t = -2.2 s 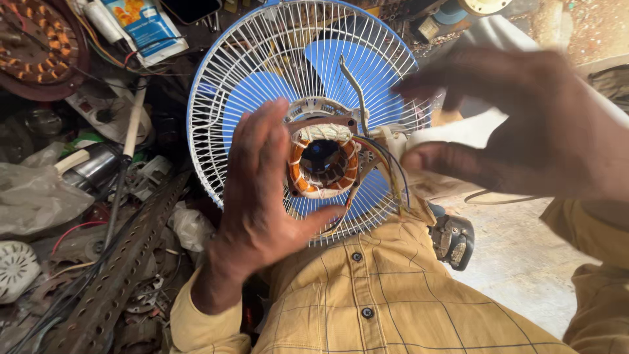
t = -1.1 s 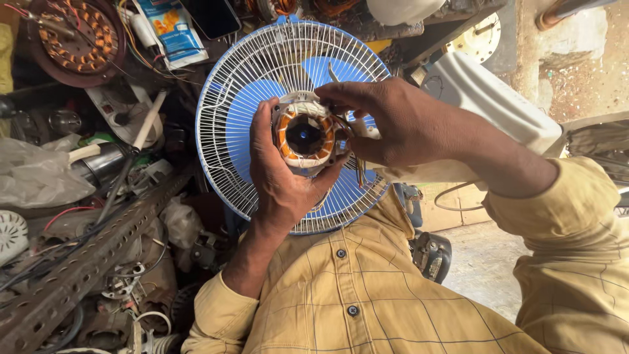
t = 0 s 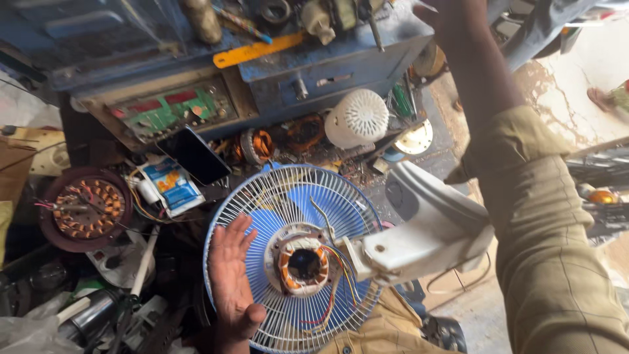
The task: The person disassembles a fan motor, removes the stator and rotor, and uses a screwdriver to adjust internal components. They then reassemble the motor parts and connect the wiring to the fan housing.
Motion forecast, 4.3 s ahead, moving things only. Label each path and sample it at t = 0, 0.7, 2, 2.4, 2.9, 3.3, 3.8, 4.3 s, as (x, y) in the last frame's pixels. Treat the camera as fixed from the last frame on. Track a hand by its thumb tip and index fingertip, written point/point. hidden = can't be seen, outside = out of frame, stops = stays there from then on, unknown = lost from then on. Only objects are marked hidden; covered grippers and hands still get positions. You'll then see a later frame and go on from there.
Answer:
blue wall fan with white base: (314, 251) (323, 246) (305, 247) (320, 244) (291, 243) (302, 228) (335, 230) (340, 246)
copper-wound fan stator: (304, 265) (302, 258) (298, 265) (308, 259) (251, 261) (277, 231) (320, 229) (320, 252)
left hand: (259, 310)/(218, 224) (265, 292)/(251, 219) (271, 296)/(263, 234) (267, 290)/(265, 231) (214, 242)/(215, 226) (255, 248)/(232, 204) (282, 248)/(261, 193) (287, 274)/(279, 216)

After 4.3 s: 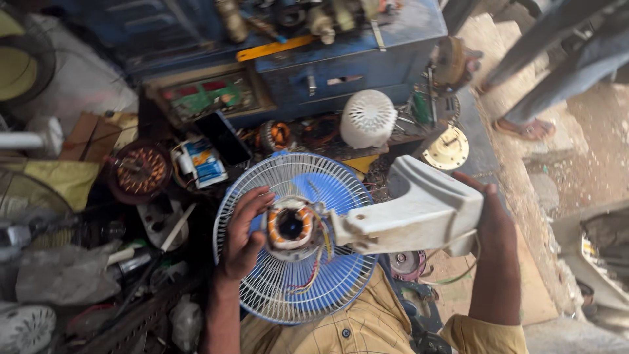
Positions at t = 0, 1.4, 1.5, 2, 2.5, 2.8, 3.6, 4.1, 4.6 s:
blue wall fan with white base: (319, 231) (325, 229) (318, 232) (305, 226) (297, 232) (304, 238) (309, 247) (266, 243) (278, 221)
copper-wound fan stator: (290, 226) (281, 233) (277, 235) (272, 233) (272, 238) (277, 238) (268, 249) (222, 252) (225, 244)
left hand: (257, 239)/(269, 196) (261, 248)/(271, 202) (257, 256)/(267, 210) (244, 253)/(263, 209) (244, 251)/(256, 214) (248, 248)/(260, 216) (239, 263)/(245, 225) (217, 193)/(233, 205) (258, 176)/(268, 204)
right hand: (491, 185)/(456, 176) (479, 207)/(465, 194) (475, 206)/(463, 191) (448, 198)/(450, 173) (439, 210)/(439, 182) (434, 208)/(433, 184) (430, 215)/(441, 192) (419, 259)/(416, 236) (406, 275)/(417, 256)

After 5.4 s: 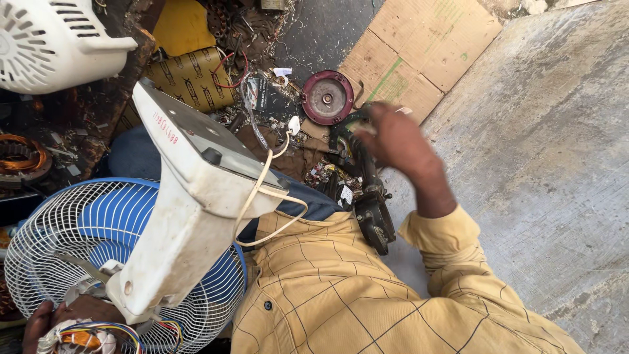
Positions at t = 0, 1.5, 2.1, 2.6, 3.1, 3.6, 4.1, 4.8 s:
blue wall fan with white base: (143, 261) (212, 254) (203, 173) (186, 164) (176, 259) outside stops
copper-wound fan stator: (84, 337) (210, 280) (218, 165) (173, 136) (174, 265) outside stops
metal rotor with shaft: hidden hidden hidden hidden hidden (218, 318) outside outside
left hand: (64, 256)/(111, 260) outside/(87, 345) outside (168, 327)/(158, 328) (244, 294)/(237, 293) (234, 319)/(216, 322) outside outside
right hand: (355, 134)/(364, 109) (278, 158)/(266, 126) (186, 191)/(196, 159) (181, 181)/(192, 151) (244, 100)/(235, 66) outside/(250, 263) outside outside

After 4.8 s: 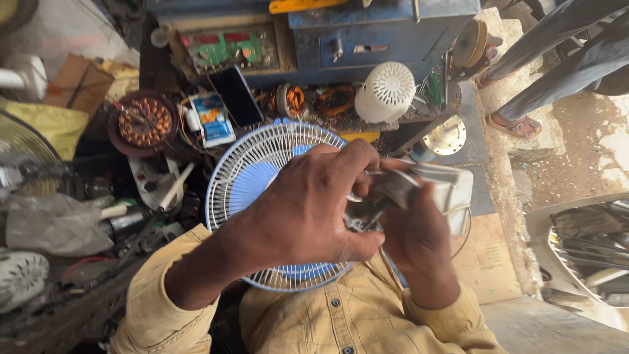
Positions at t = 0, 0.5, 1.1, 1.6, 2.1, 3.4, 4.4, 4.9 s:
blue wall fan with white base: (290, 187) (290, 187) (290, 187) (290, 187) (290, 187) (280, 182) (273, 185) (273, 189)
metal rotor with shaft: (395, 189) (434, 175) (423, 178) (379, 172) (409, 200) (309, 200) (274, 200) (284, 204)
metal motor end cover: (362, 214) outside hidden hidden hidden hidden hidden hidden
left hand: (376, 241)/(373, 171) outside unknown
right hand: (436, 182)/(389, 162) (467, 177)/(435, 152) (418, 193)/(416, 157) (374, 199)/(370, 137) (401, 233)/(386, 163) (312, 221)/(296, 181) (298, 205)/(273, 198) (303, 218)/(283, 201)

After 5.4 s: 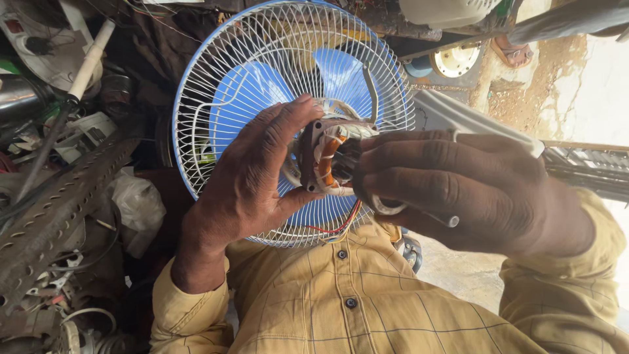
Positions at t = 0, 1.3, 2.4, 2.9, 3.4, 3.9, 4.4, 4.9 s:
blue wall fan with white base: (310, 126) (308, 129) (332, 133) (333, 134) (329, 133) (323, 130) (322, 130) (318, 125)
metal rotor with shaft: (375, 185) (355, 170) (360, 160) (360, 162) (360, 165) (351, 157) (351, 160) (345, 150)
left hand: (331, 199)/(307, 106) (331, 198)/(301, 100) (328, 196)/(309, 111) (331, 195)/(309, 100) (329, 197)/(306, 104) (329, 194)/(303, 99) (336, 211)/(317, 111) (332, 197)/(310, 97)
right hand: (368, 219)/(371, 182) (353, 207)/(352, 156) (384, 193)/(386, 175) (381, 195)/(387, 179) (374, 203)/(385, 181) (358, 187)/(367, 168) (350, 196)/(359, 164) (336, 165)/(349, 150)

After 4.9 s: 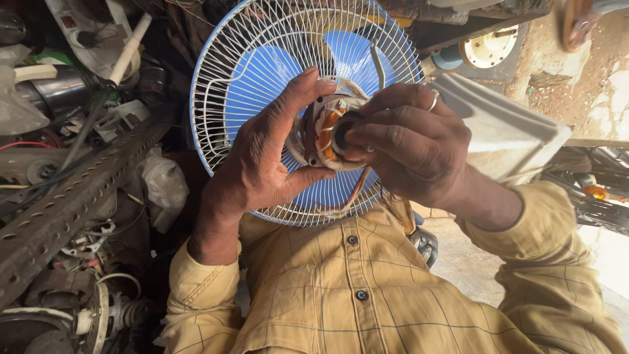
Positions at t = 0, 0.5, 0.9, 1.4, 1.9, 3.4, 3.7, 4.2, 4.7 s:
blue wall fan with white base: (322, 110) (324, 113) (322, 116) (324, 116) (329, 119) (335, 126) (323, 137) stops
copper-wound fan stator: (336, 133) (340, 136) (339, 137) (338, 134) (350, 126) (343, 133) (337, 145) (337, 145) hidden
metal rotor with shaft: (350, 136) (351, 137) (351, 137) (349, 135) (353, 131) (353, 131) (353, 143) (354, 157) hidden
left hand: (338, 182)/(313, 81) (340, 182)/(314, 75) (340, 181)/(315, 75) (339, 181)/(310, 70) (344, 162)/(336, 98) (379, 162)/(357, 113) (370, 161)/(357, 145) (312, 151)/(296, 97) (428, 130)/(443, 80)
right hand: (340, 149)/(352, 133) (351, 154)/(359, 136) (344, 154)/(356, 136) (336, 164)/(363, 128) (373, 167)/(415, 92) (503, 187)/(573, 154) (360, 234)/(398, 160) (437, 137)/(431, 128) (452, 110)/(439, 95)

